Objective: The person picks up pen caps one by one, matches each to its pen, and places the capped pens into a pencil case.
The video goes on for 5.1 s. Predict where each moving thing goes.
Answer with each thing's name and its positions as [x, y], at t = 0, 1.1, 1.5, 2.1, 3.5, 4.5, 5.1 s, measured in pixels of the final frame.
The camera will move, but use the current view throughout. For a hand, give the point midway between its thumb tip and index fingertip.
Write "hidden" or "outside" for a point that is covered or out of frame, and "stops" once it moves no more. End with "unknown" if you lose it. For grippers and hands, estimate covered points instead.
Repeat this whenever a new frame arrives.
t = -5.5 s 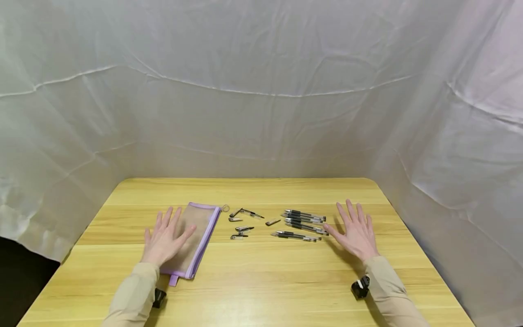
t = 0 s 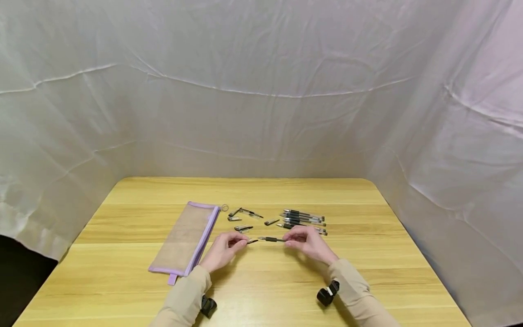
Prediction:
clear pen with black grip: [284, 241] [278, 242] [275, 243] [275, 245] [270, 247] [268, 256] [268, 256]
clear pen cap with black clip: [250, 243] [255, 243] [255, 243] [254, 244] [250, 247] [248, 256] [247, 257]
left hand: [249, 241] [255, 241] [256, 242] [256, 245] [252, 246] [248, 257] [249, 256]
right hand: [286, 242] [282, 244] [280, 245] [279, 245] [277, 248] [288, 257] [288, 255]

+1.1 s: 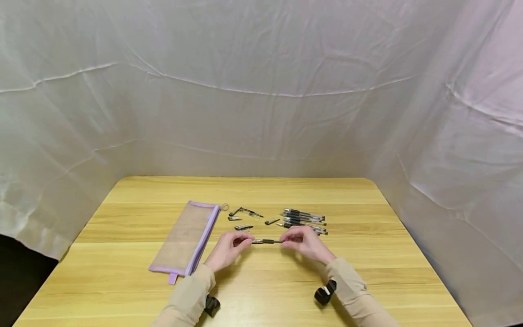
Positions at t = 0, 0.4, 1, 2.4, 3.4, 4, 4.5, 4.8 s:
clear pen with black grip: [278, 242] [275, 243] [275, 245] [270, 246] [268, 256] stops
clear pen cap with black clip: [255, 243] [255, 243] [255, 244] [250, 246] [248, 256] stops
left hand: [255, 240] [257, 241] [257, 244] [252, 245] [249, 256] [249, 256] [247, 253] [246, 252]
right hand: [282, 244] [280, 245] [279, 245] [277, 248] [289, 256] [288, 255] [301, 237] [305, 232]

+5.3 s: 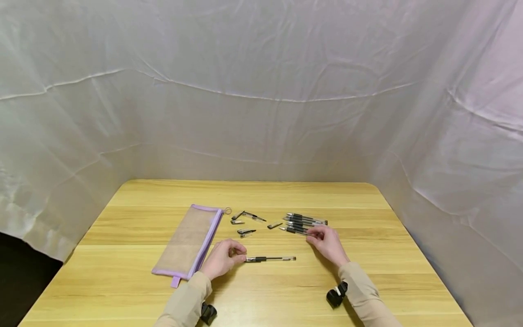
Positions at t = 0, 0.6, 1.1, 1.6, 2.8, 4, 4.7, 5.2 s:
clear pen with black grip: [302, 233] [303, 233] [305, 235] [303, 239] [294, 241] [292, 246] stops
left hand: [248, 256] [248, 256] [248, 256] [248, 256] [245, 246] stops
right hand: [308, 235] [308, 236] [309, 238] [307, 240] [300, 243] [296, 248] stops

